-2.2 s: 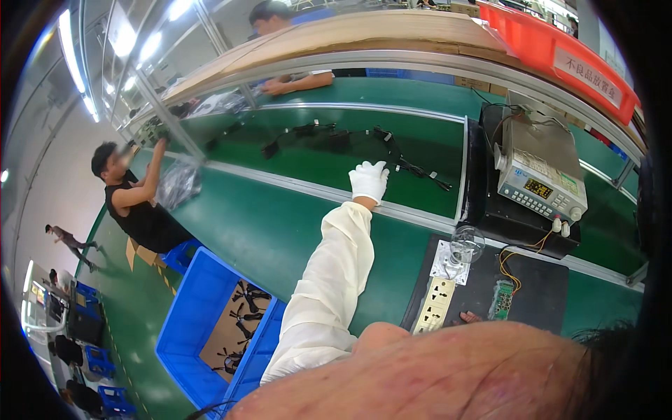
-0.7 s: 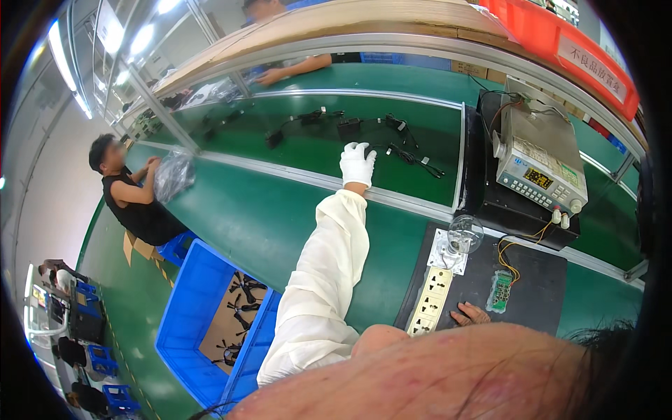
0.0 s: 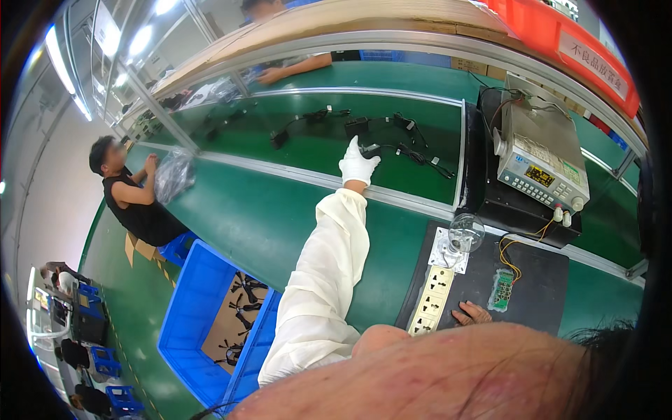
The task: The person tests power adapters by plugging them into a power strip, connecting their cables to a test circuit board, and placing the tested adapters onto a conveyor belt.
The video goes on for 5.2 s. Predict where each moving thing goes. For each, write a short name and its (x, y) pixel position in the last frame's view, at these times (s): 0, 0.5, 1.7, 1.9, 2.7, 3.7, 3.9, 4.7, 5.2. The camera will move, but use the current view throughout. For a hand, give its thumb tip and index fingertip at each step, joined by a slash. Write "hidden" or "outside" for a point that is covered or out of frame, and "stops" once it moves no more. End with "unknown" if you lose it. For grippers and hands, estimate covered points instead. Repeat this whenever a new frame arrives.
black power adapter with cable: (369, 152) (365, 150) (472, 243) (507, 297) (444, 278) (437, 270) stops
black power adapter with cable: (357, 127) (357, 127) (357, 127) (357, 127) (357, 127) (357, 127) (357, 127) (357, 127) (416, 138)
left hand: (377, 159)/(361, 139) (374, 158)/(363, 144) (456, 217)/(466, 175) (470, 258)/(485, 189) (442, 253)/(448, 253) (438, 250)/(441, 252) (436, 250)/(441, 246) (415, 195)/(417, 170) (424, 146)/(429, 125)
right hand: (461, 326)/(458, 314) (459, 326)/(457, 315) (493, 303)/(537, 240) (476, 304)/(454, 276) (500, 306)/(497, 302) (503, 280)/(511, 275) (501, 280)/(509, 276) (508, 305)/(511, 298) (471, 316)/(474, 310)

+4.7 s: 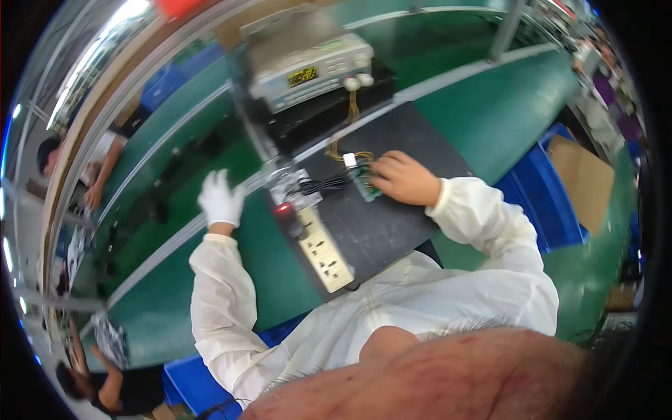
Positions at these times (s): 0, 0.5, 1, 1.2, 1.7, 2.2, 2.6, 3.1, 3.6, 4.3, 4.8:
black power adapter with cable: (211, 145) (210, 146) (208, 146) (206, 161) (221, 267) (270, 281) (273, 269) (318, 278) (314, 267) stops
left hand: (242, 187)/(226, 169) (224, 145)/(215, 127) (218, 149)/(213, 146) (201, 156)/(204, 154) (190, 276)/(202, 250) (229, 290)/(254, 264) (243, 274)/(259, 254) (302, 274)/(311, 266) (302, 265)/(307, 256) (294, 239)/(269, 225) (307, 223)/(278, 201)
right hand: (384, 185)/(379, 179) (365, 221)/(362, 216) (370, 223)/(365, 215) (373, 217)/(364, 208) (352, 110)/(349, 93) (341, 184)/(318, 146) (373, 257)/(370, 261) (392, 187)/(390, 181) (393, 187)/(386, 180) (393, 173)/(384, 164) (374, 145)/(360, 135)

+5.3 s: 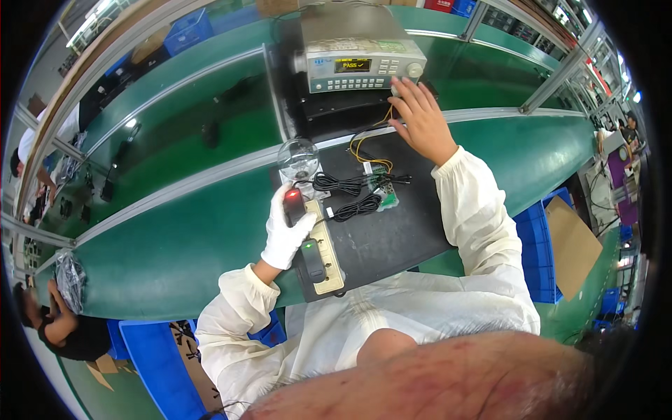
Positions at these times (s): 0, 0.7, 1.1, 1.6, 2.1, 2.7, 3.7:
black power adapter with cable: (295, 207) (294, 207) (294, 206) (294, 204) (294, 207) (237, 234) (273, 268)
left hand: (313, 216)/(289, 183) (318, 218)/(292, 183) (319, 219)/(292, 183) (320, 220)/(293, 183) (325, 226)/(292, 183) (268, 253)/(211, 218) (312, 290)/(236, 235)
right hand: (396, 120)/(396, 101) (401, 190)/(401, 180) (413, 175)/(408, 164) (395, 181)/(392, 174) (390, 181)/(385, 173) (387, 180)/(383, 171) (387, 195)/(376, 193)

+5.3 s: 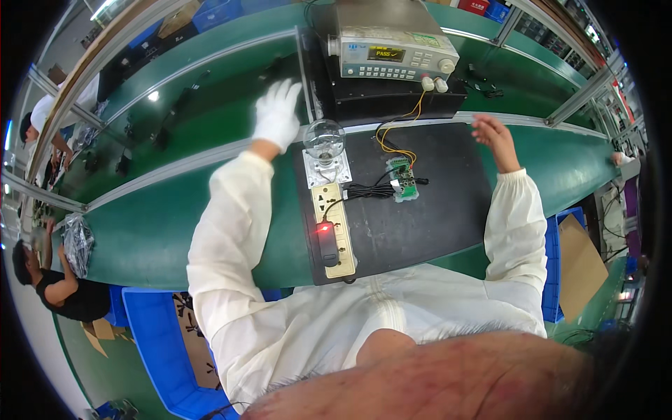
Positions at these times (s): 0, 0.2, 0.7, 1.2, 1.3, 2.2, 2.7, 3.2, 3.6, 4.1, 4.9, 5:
black power adapter with cable: hidden hidden (238, 109) (194, 177) (209, 195) (300, 197) (318, 185) (319, 182) (320, 183) (320, 188) stops
left hand: (292, 115)/(301, 88) (298, 94)/(316, 72) (251, 114)/(238, 102) (184, 205)/(167, 164) (193, 226)/(178, 178) (307, 192)/(300, 173) (327, 179)/(325, 169) (333, 177)/(331, 171) (333, 177)/(332, 169) (329, 181)/(330, 173) stops
right hand: (484, 121)/(477, 115) (479, 149)/(470, 145) (446, 145)/(444, 130) (420, 100)/(424, 80) (416, 109)/(418, 84) (422, 199)/(415, 215) (407, 206)/(402, 203) (426, 124)/(425, 115) (424, 110)/(423, 101) (415, 168)/(408, 161) (408, 172)/(410, 163) (408, 172)/(410, 163)

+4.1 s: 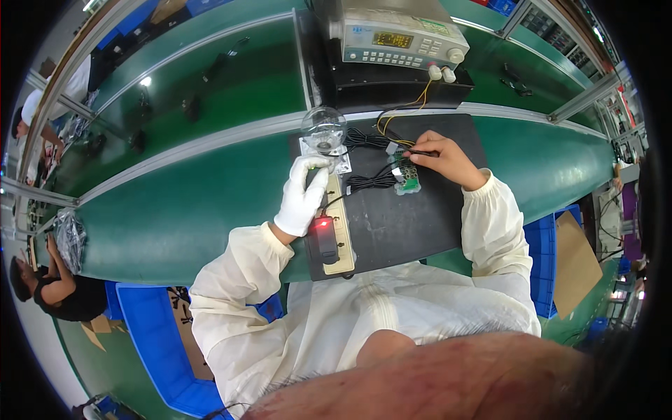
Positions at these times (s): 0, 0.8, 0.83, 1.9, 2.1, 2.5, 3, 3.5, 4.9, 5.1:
black power adapter with cable: (327, 239) (327, 239) (327, 239) (324, 259) (303, 302) (278, 321) (346, 349) (413, 247) (515, 71) (515, 71)
black power adapter with cable: (191, 107) (191, 107) (191, 107) (191, 107) (191, 107) (191, 107) (191, 107) (191, 107) (244, 90) (236, 110)
left hand: (325, 174)/(326, 165) (321, 173)/(326, 165) (321, 173)/(326, 165) (333, 265)/(321, 236) (296, 313)/(285, 280) (226, 308)/(268, 299) (272, 302)/(319, 284) (408, 293)/(414, 230) (249, 88)/(246, 82) (226, 92)/(235, 81)
right hand: (415, 159)/(408, 152) (408, 163)/(410, 154) (408, 163)/(410, 154) (407, 159)/(405, 148) (404, 160)/(401, 151) (401, 164)/(402, 155) (381, 296)/(344, 242) (423, 242)/(390, 213) (466, 87)/(466, 86) (468, 81)/(471, 70)

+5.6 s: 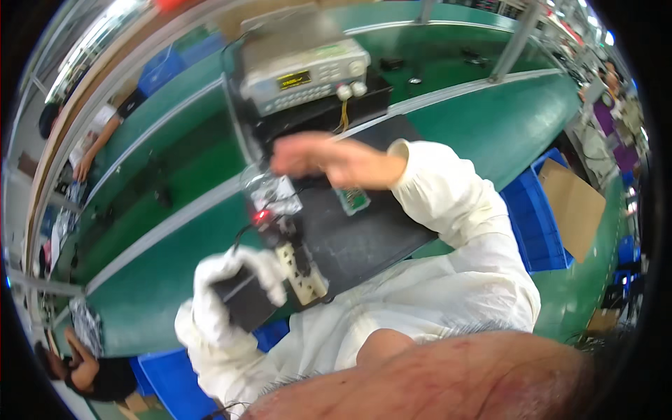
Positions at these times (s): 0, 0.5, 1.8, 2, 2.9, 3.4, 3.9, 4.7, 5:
black power adapter with cable: (268, 228) (268, 228) (269, 227) (269, 229) (191, 310) (222, 298) (233, 315) (268, 272) (379, 209)
black power adapter with cable: (246, 298) (279, 280) (290, 274) stops
left hand: (206, 293)/(236, 259) (277, 268)/(278, 253) (293, 241)/(265, 207) (294, 240)/(268, 211) (217, 357)/(158, 295) (193, 304)/(194, 269) (210, 310)/(230, 289) (326, 285)/(263, 240) (302, 233)/(284, 178)
right hand: (328, 161)/(295, 137) (383, 208)/(373, 202) (354, 185)/(348, 177) (357, 174)/(352, 164) (353, 189)/(348, 179) (354, 185)/(350, 176) (356, 183)/(351, 172) (347, 248)/(315, 233) (410, 214)/(357, 187)

